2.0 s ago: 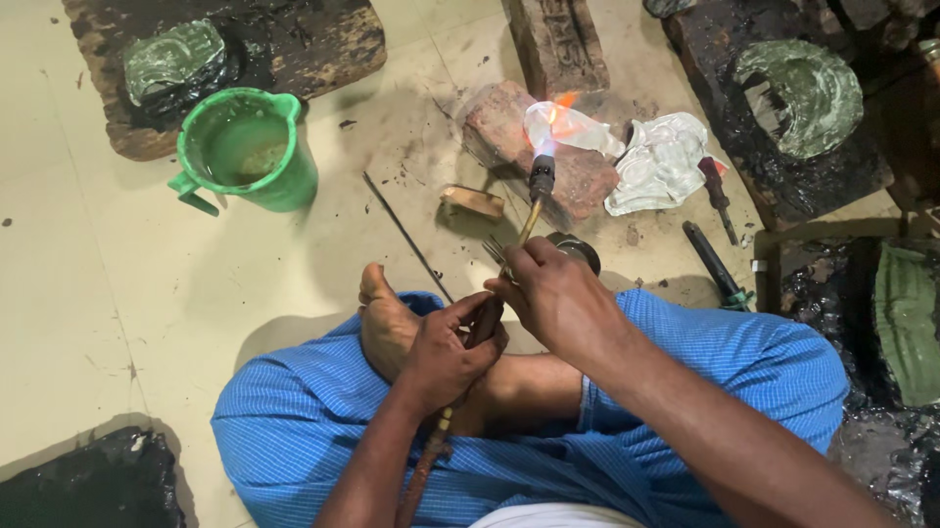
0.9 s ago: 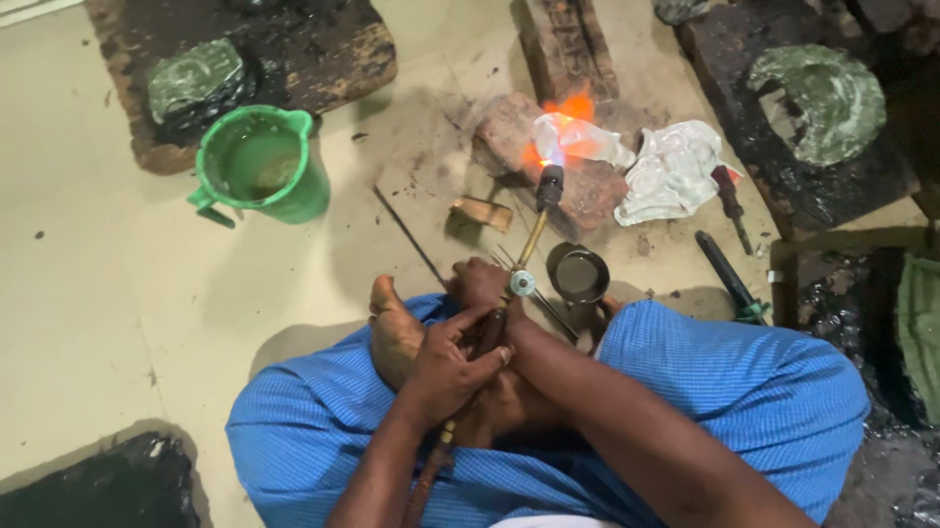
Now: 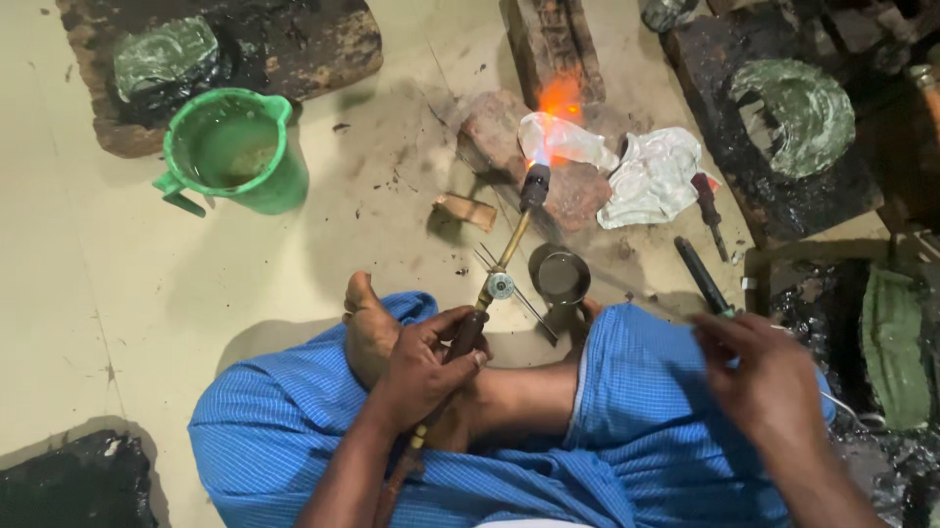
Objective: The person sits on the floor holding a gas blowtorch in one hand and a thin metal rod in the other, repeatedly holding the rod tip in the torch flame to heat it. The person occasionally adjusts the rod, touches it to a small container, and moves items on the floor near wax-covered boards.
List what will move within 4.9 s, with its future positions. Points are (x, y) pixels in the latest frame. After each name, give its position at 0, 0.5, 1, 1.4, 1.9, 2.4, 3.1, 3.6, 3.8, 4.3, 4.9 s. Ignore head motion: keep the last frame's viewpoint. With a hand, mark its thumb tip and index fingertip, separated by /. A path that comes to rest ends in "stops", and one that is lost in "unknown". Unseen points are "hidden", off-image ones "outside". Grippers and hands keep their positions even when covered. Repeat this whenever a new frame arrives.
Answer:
thin metal rod: (533, 249) (660, 215) (658, 222) (659, 223) (658, 223) (657, 226) (658, 224) (658, 223) (658, 226) stops
right hand: (702, 340)/(697, 319) (683, 243)/(671, 223) (675, 243)/(668, 226) (673, 242)/(666, 226) (674, 244)/(665, 227) (672, 245)/(662, 228) (672, 242)/(664, 222) (671, 242)/(664, 224) stops

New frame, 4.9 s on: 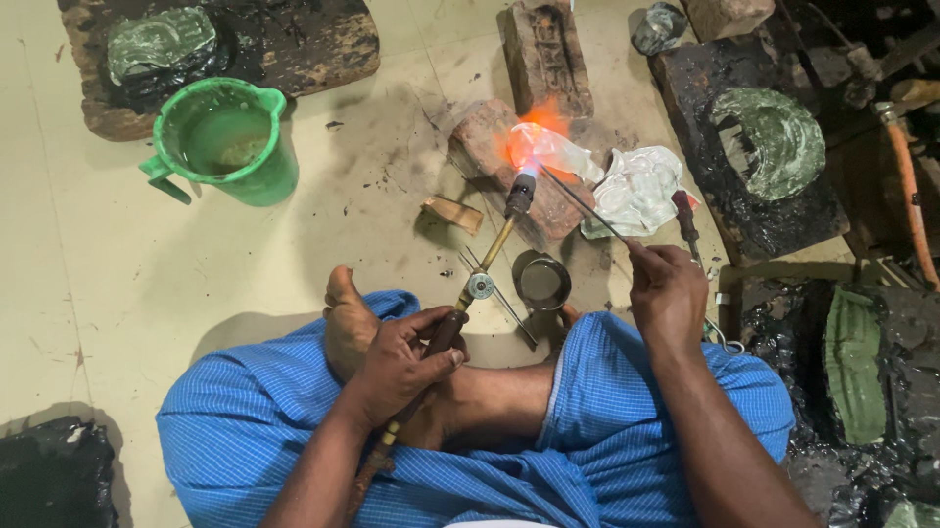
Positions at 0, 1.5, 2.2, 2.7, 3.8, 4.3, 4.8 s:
gas blowtorch: (482, 271) (455, 259) (479, 270) (481, 271) (482, 271) (462, 259) (458, 249)
thin metal rod: (624, 242) (627, 237) (625, 237) (625, 241) (624, 243) (625, 240) (568, 257)
left hand: (456, 357)/(459, 317) (442, 348)/(449, 312) (457, 354)/(463, 316) (459, 355)/(465, 317) (461, 355)/(467, 317) (450, 346)/(456, 310) (444, 337)/(449, 300)
right hand: (636, 256)/(630, 242) (638, 253)/(635, 238) (639, 259)/(634, 239) (637, 256)/(632, 241) (635, 256)/(631, 246) (637, 256)/(632, 242) (618, 309)/(611, 293)

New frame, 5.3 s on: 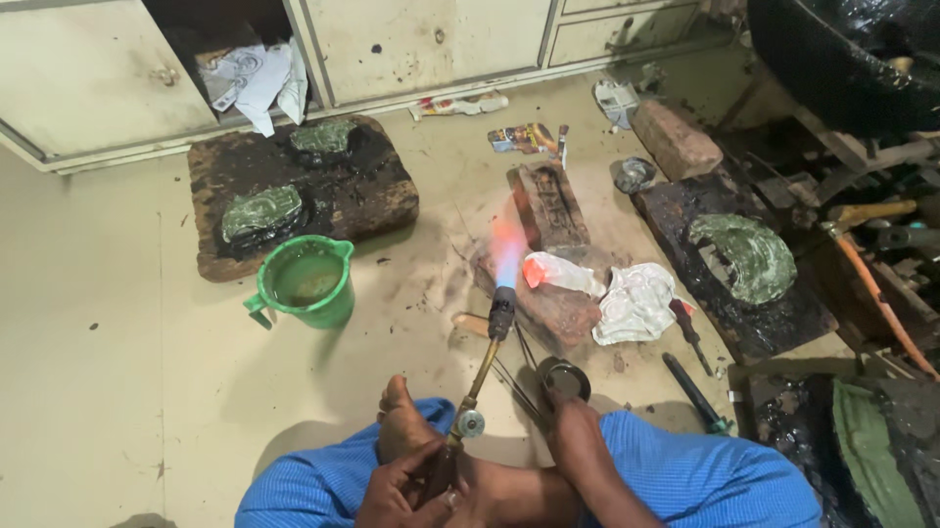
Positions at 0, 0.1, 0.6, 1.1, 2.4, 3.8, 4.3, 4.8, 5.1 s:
gas blowtorch: (472, 400) (474, 405) (489, 411) (360, 430) (341, 435) hidden hidden (348, 414) (361, 419)
thin metal rod: (540, 378) (540, 375) (569, 425) (556, 405) (462, 359) stops
metal tweezers: (519, 395) (519, 395) (519, 395) (519, 395) (507, 376) (568, 287) (579, 257) (549, 261) (594, 303)
narrow curved silver sheet: (564, 273) (564, 273) (564, 273) (564, 273) (564, 273) (566, 261) (570, 239) (524, 225) (554, 260)
left hand: (448, 498)/(451, 446) (449, 494)/(448, 445) (469, 512)/(463, 462) (348, 495)/(377, 465) (335, 522)/(349, 476) unknown
right hand: (560, 424)/(549, 386) (540, 413)/(541, 373) (492, 488)/(466, 437) (573, 466)/(580, 439) (530, 409)/(530, 392) (565, 310)/(560, 307) (584, 287)/(582, 276) (553, 277)/(550, 267) (607, 332)/(601, 327)

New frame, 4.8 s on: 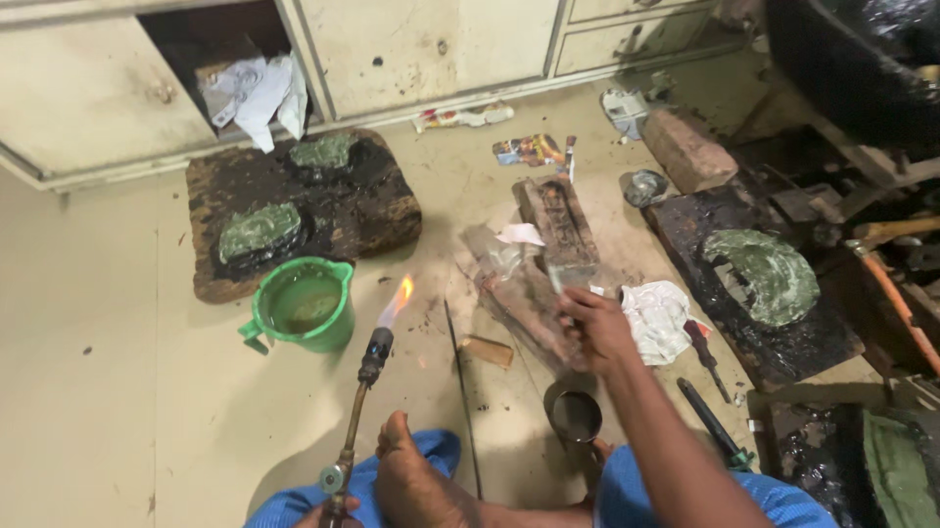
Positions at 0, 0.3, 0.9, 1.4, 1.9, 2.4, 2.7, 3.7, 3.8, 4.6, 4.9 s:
gas blowtorch: (347, 452) (362, 455) (455, 438) (496, 415) (396, 422) (377, 435) (380, 433) (404, 414) (444, 373) (512, 331) (513, 335)
metal tweezers: (560, 289) (608, 334) (614, 365) (607, 381) (590, 365) (535, 304) (533, 289) (587, 304) (578, 303) (571, 302) (569, 305)
narrow curved silver sheet: (532, 246) (565, 283) (561, 299) (562, 301) (562, 301) (527, 269) (530, 268) (541, 272) stops
left hand: (359, 514)/(379, 478) outside/(372, 491) outside/(447, 492) (486, 504)/(484, 469) (389, 527)/(393, 481) outside/(377, 488) (379, 527)/(381, 485) (407, 503)/(411, 472) (448, 456)/(445, 430) (523, 378)/(515, 360) (526, 384)/(507, 356)
right hand: (564, 302)/(560, 291) (621, 360)/(615, 355) (622, 381)/(621, 373) (624, 403)/(617, 397) (593, 380)/(587, 377) (533, 314)/(529, 316) (531, 299)/(526, 297) (608, 328)/(597, 314) (607, 328)/(596, 314) (589, 343)/(589, 320) (592, 340)/(586, 315)

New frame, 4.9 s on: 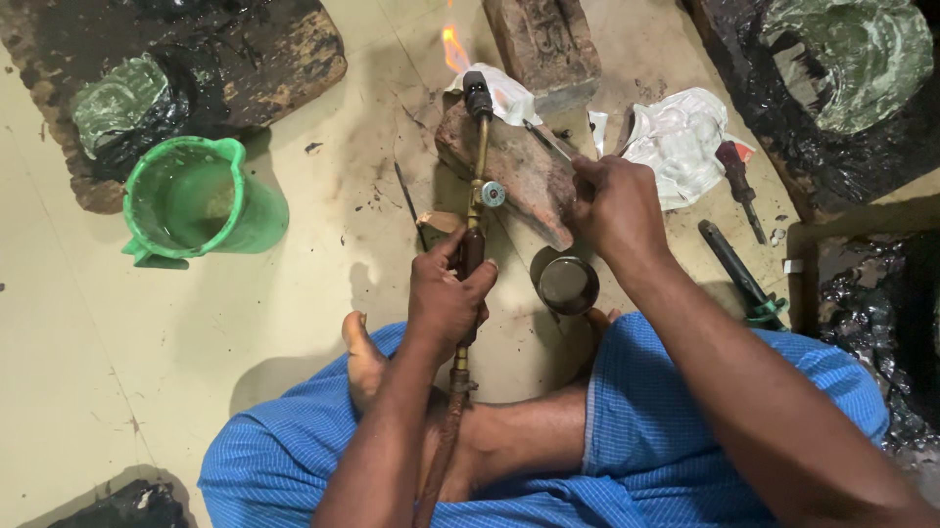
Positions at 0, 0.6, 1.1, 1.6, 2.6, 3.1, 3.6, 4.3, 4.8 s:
gas blowtorch: (476, 201) (479, 201) (479, 198) (478, 196) (478, 197) (467, 200) (393, 312) (399, 302) (404, 297)
metal tweezers: (552, 145) (551, 147) (545, 145) (534, 144) (535, 150) (553, 173) (650, 265) (538, 149) (511, 141)
narrow curved silver sheet: (504, 94) (505, 93) (501, 90) (501, 90) (501, 90) (501, 90) (501, 90) (501, 90) (482, 62)
left hand: (495, 265)/(473, 227) (498, 265)/(476, 228) (496, 265)/(477, 228) (498, 265)/(478, 229) (499, 265)/(486, 233) (486, 263)/(484, 237) (412, 401)/(405, 358) (410, 355)/(411, 310) (419, 330)/(419, 286)
right hand: (583, 192)/(575, 159) (581, 187)/(575, 163) (577, 195)/(570, 166) (568, 189)/(556, 160) (562, 195)/(556, 163) (593, 220)/(586, 191) (675, 295)/(682, 274) (550, 168)/(540, 166) (505, 131)/(492, 132)

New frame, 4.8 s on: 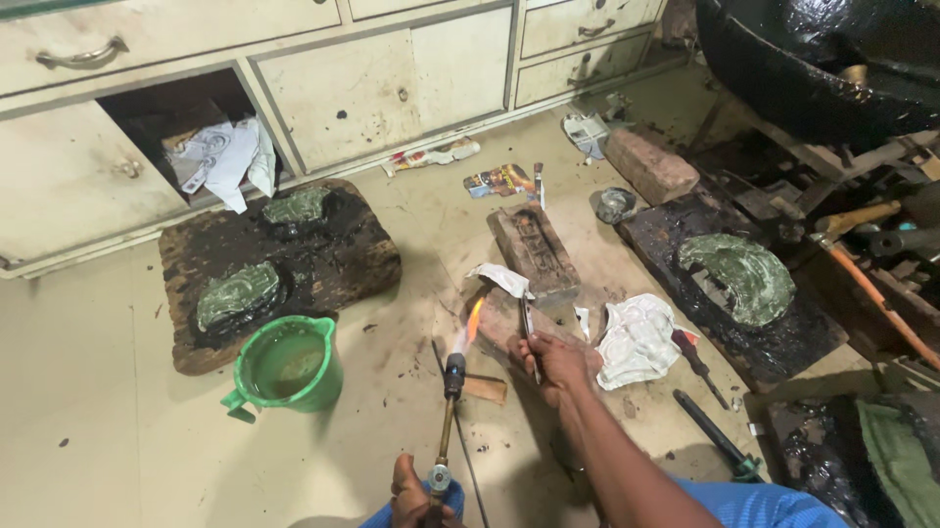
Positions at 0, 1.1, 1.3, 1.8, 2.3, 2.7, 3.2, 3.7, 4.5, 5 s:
metal tweezers: (529, 330) (617, 299) (611, 313) (598, 316) (596, 310) (591, 307) (623, 324) (625, 384) (596, 321) (626, 317)
narrow curved silver sheet: (502, 279) (590, 283) (593, 306) (580, 310) (579, 311) (578, 311) (590, 311) (594, 316) (583, 316) (593, 308)
left hand: (455, 491)/(454, 450) outside/(452, 495) outside/(449, 499) outside/(446, 505) stops
right hand: (524, 323)/(515, 324) (637, 324)/(632, 315) (629, 331)/(625, 325) (617, 331)/(613, 327) (617, 319)/(612, 318) (612, 318)/(612, 317) (644, 342)/(639, 334) (638, 372)/(631, 360) (609, 332)/(611, 321) (639, 325)/(634, 320)

